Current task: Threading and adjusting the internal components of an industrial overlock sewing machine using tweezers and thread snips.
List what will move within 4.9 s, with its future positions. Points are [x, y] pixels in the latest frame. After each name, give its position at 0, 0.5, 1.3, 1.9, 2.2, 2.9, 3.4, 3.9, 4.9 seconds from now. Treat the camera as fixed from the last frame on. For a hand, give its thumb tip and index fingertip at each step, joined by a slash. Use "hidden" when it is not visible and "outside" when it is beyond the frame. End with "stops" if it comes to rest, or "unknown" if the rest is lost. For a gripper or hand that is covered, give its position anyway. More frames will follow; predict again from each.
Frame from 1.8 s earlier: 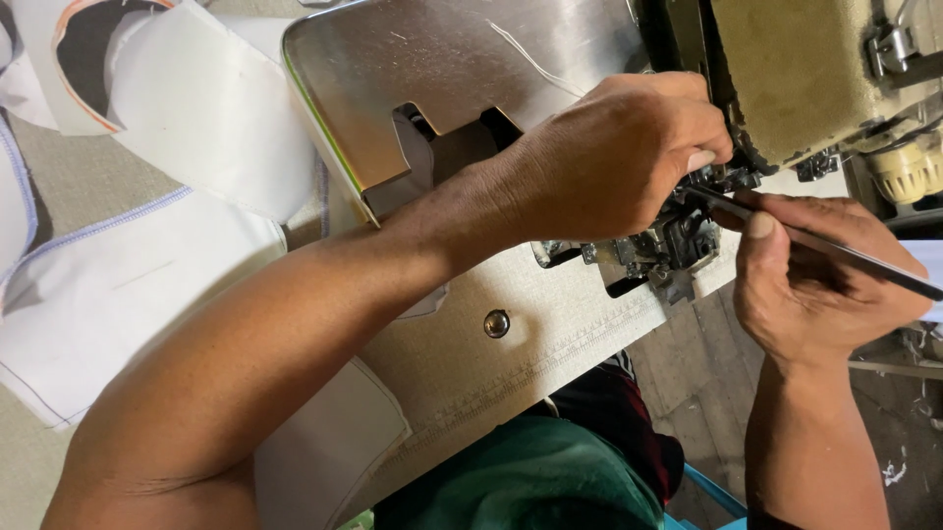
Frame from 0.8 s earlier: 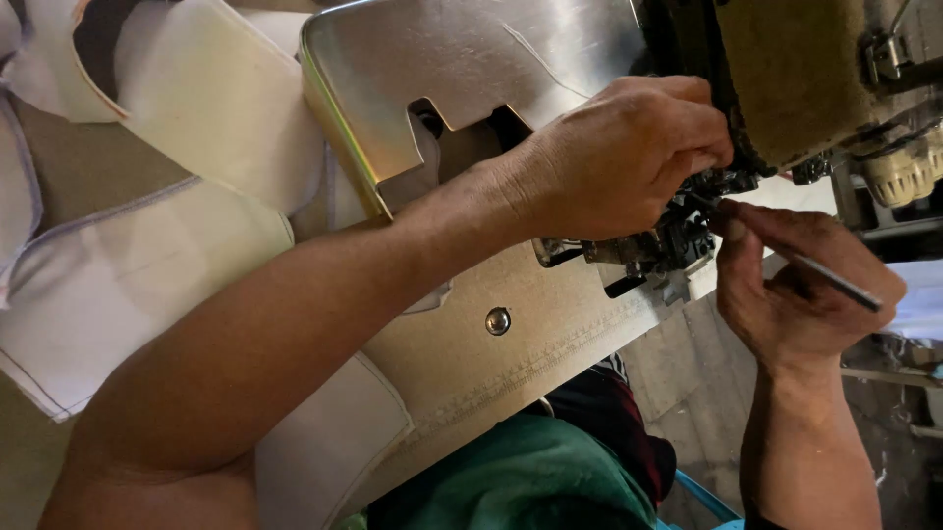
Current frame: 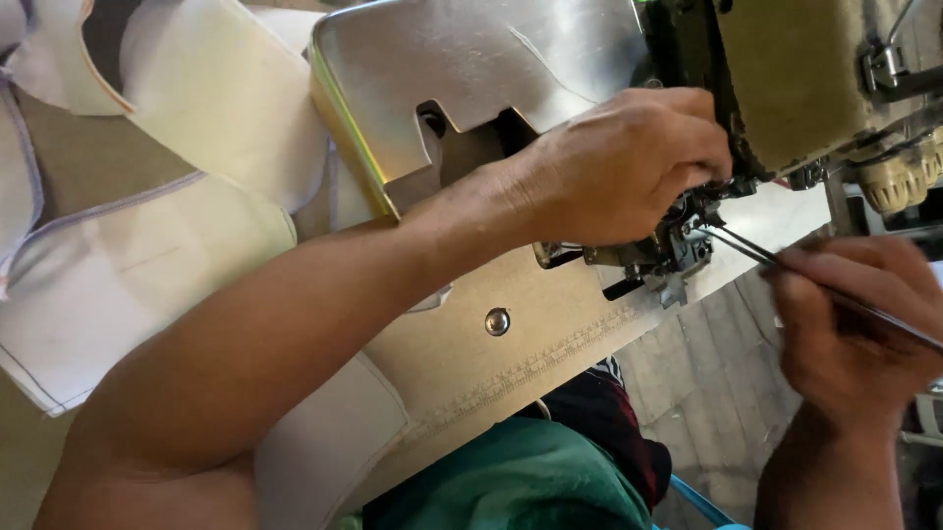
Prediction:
metal tweezers: [825, 290] [812, 294] [725, 217] hidden hidden hidden [750, 225] [772, 236] [730, 244]
left hand: [701, 161]/[721, 179] [665, 199]/[645, 221] [660, 199]/[623, 208] [648, 176]/[624, 205] [639, 175]/[615, 209] [620, 171]/[618, 209] [662, 177]/[658, 201] [678, 154]/[718, 178] [712, 145]/[701, 149]
right hand: [794, 257]/[790, 255] [906, 361]/[805, 272] [738, 225]/[727, 213] [740, 212]/[733, 204] [729, 218]/[725, 206] [713, 228]/[714, 211] [753, 237]/[756, 224] [745, 260]/[772, 237] [713, 240]/[717, 226]

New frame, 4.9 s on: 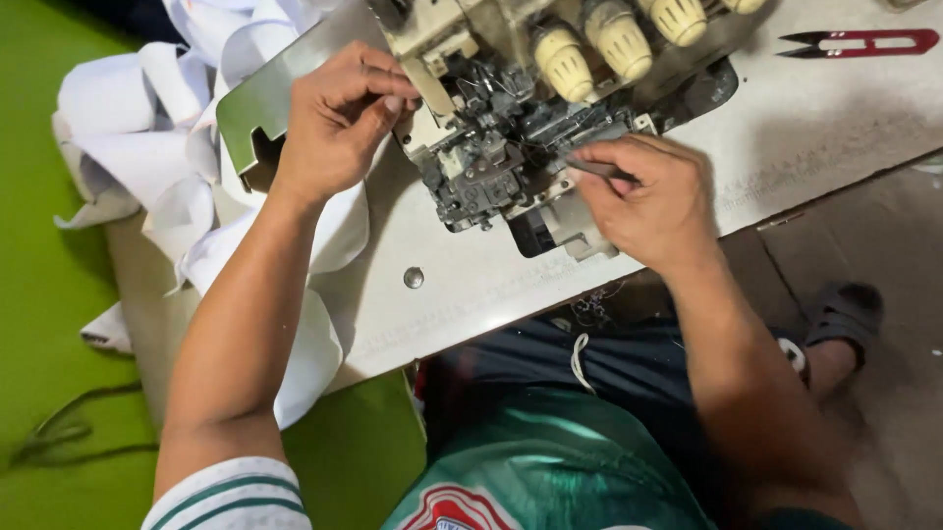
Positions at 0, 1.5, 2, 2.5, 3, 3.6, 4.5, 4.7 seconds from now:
metal tweezers: [604, 171] [689, 133] [608, 245] [615, 190] [649, 145] [693, 87] [590, 190] [584, 188]
white sewing thread: hidden [558, 149] hidden hidden hidden hidden [513, 241] [509, 239]
left hand: [405, 94]/[417, 98] [419, 180]/[441, 165] [550, 229]/[568, 202] [559, 238]/[564, 225] [549, 241]/[548, 237] [553, 247]/[552, 243] [502, 222]/[531, 226] [502, 215]/[528, 221]
right hand: [570, 172]/[571, 155] [606, 159]/[607, 157] [562, 237]/[566, 234] [614, 156]/[603, 147] [680, 104]/[663, 88] [633, 74]/[643, 88] [596, 149]/[587, 140] [597, 151]/[593, 142]

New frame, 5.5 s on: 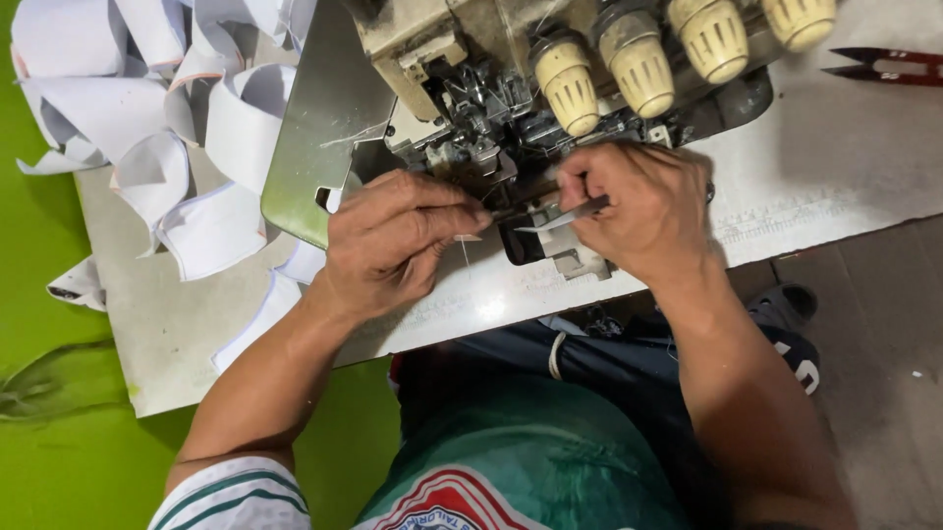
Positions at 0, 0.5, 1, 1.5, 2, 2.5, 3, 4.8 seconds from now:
metal tweezers: [569, 218] [599, 234] [576, 215] [570, 184] [550, 186] [555, 194] [637, 199] hidden
left hand: [464, 229]/[483, 231] [462, 221]/[482, 214] [459, 216]/[477, 208] [458, 213]/[479, 206] [458, 231]/[481, 215] [440, 242]/[476, 220] [507, 262]/[530, 270] [620, 263]/[644, 303]
right hand: [567, 169]/[574, 187] [591, 187]/[595, 198] [619, 228]/[594, 200] [599, 198]/[581, 181] [575, 189]/[556, 182] [586, 198]/[558, 189] [626, 201]/[628, 178] unknown

